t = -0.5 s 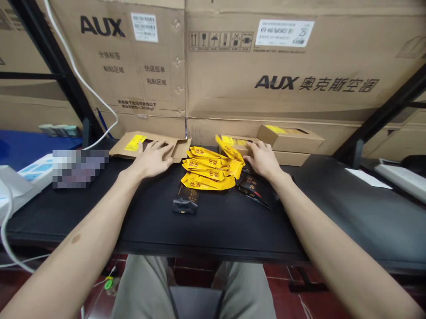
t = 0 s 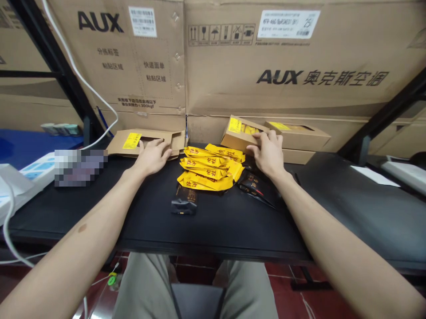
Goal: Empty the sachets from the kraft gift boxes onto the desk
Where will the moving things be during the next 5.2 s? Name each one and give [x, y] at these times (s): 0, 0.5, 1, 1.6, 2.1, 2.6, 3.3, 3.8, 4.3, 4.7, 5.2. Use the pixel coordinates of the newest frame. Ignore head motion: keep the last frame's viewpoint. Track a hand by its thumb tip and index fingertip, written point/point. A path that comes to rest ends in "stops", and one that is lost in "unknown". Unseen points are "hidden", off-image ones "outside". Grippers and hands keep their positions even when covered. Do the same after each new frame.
kraft window box filled with yellow sachets: [246, 136] [251, 120] [238, 123] [248, 121] [214, 132] [210, 138] [208, 137] [202, 132] [206, 133] [218, 135] [226, 134]
pile of yellow sachets: [210, 168] [213, 165] [211, 157] [214, 154] [209, 166] stops
left hand: [170, 148]/[170, 144] [218, 183]/[213, 154] [219, 167]/[208, 144] [225, 181]/[218, 165] [201, 128]/[195, 129] [191, 128]/[190, 126] [188, 124]/[188, 126] [183, 120]/[182, 122] [187, 124]/[180, 126] [196, 132]/[186, 127] [203, 144]/[194, 127]
right hand: [249, 145]/[251, 137] [250, 135]/[259, 126] [240, 140]/[247, 130] [247, 139]/[255, 129] [220, 156]/[222, 141] [244, 138]/[241, 130] [242, 141]/[237, 129] [257, 135]/[259, 118] [228, 146]/[235, 129] [232, 142]/[240, 139] [241, 138]/[249, 137]

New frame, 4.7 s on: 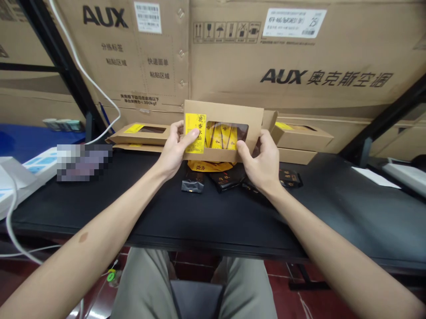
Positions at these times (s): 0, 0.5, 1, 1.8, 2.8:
kraft window box filled with yellow sachets: [222, 133] [229, 132] [230, 132] [237, 131] [237, 132]
left hand: [201, 129]/[189, 124] [207, 142]/[197, 125] [208, 145]/[193, 127] [205, 146]/[198, 124] [206, 140]/[200, 128]
right hand: [236, 140]/[243, 137] [245, 136]/[252, 136] [247, 137]/[254, 136] [255, 136]/[259, 134] [256, 135]/[261, 135]

